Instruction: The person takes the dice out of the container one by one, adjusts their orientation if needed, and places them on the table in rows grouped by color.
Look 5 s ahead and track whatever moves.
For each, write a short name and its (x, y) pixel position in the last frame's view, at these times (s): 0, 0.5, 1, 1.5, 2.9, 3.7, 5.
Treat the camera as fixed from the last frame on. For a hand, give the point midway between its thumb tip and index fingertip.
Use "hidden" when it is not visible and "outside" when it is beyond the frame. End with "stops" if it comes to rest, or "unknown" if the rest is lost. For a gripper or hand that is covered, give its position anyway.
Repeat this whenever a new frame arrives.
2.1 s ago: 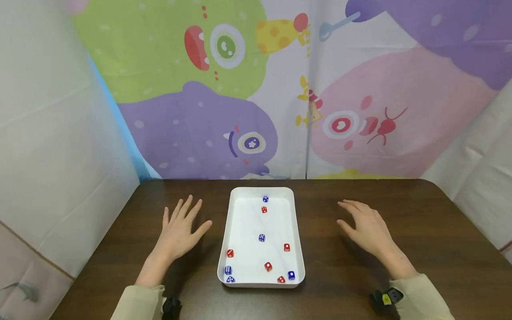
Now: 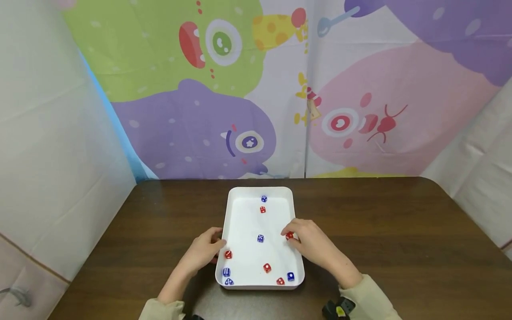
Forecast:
red die: (290, 236) (297, 220) (308, 206) (314, 200) (310, 203) stops
right hand: (281, 234) (291, 218) (301, 205) (305, 199) (302, 202) (295, 205) (264, 259)

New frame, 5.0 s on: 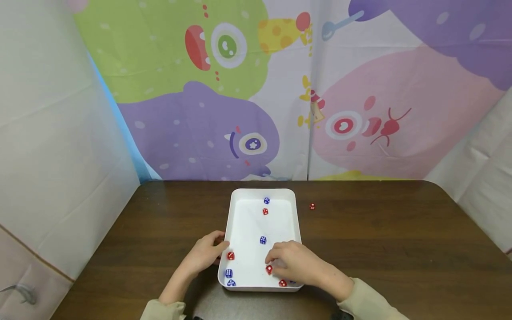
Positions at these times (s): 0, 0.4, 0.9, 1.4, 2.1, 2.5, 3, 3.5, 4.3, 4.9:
red die: (270, 269) (270, 269) (270, 268) (276, 258) (284, 241) (291, 229) (297, 222) (306, 218) (314, 216) (314, 216)
right hand: (267, 260) (265, 265) (266, 264) (271, 253) (279, 237) (285, 227) (292, 221) (299, 217) (307, 213) (307, 214)

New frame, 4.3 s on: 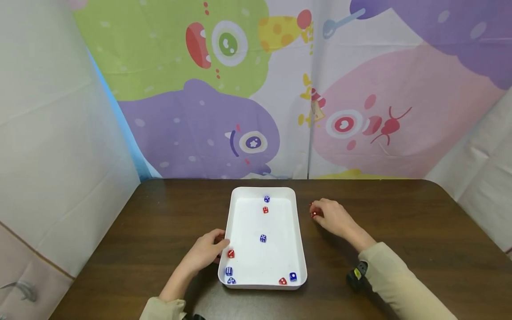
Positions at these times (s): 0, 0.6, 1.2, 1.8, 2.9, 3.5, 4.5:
right hand: (308, 212) (307, 213) (307, 212) (309, 211) (295, 223) (286, 238) (279, 265)

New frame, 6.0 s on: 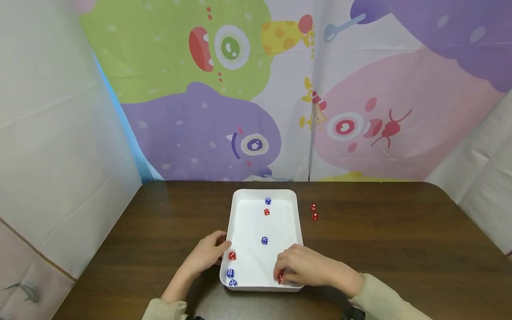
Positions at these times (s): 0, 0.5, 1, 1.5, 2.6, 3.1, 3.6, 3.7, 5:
red die: (281, 278) (284, 263) (287, 250) (291, 239) (310, 221) (317, 222) (317, 225) (317, 226) hidden
right hand: (275, 272) (277, 258) (282, 245) (285, 233) (304, 216) (312, 217) (311, 220) (311, 220) (306, 217)

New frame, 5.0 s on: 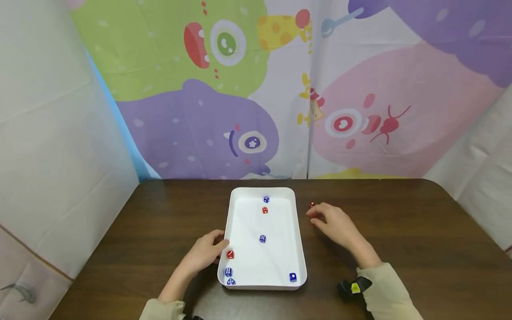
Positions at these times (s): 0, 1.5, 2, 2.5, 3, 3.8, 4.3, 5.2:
red die: (230, 254) (230, 254) (230, 253) (237, 257) (243, 264) (270, 244) (291, 228) (318, 224)
right hand: (304, 215) (240, 252) (231, 257) (234, 258) (240, 260) (264, 241) (285, 225) (312, 221)

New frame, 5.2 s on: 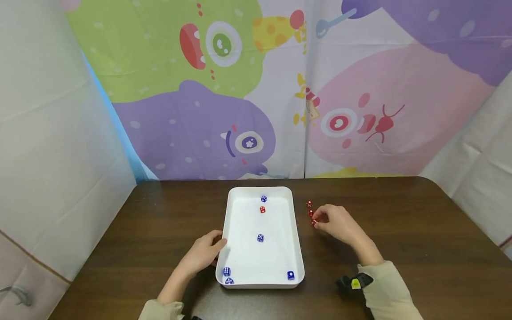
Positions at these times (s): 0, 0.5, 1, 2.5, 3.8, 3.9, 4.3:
red die: (262, 210) (262, 210) (262, 210) (262, 210) (273, 220) (276, 220) (280, 224)
right hand: (309, 219) (310, 224) (311, 226) (261, 209) (267, 219) (269, 219) (273, 221)

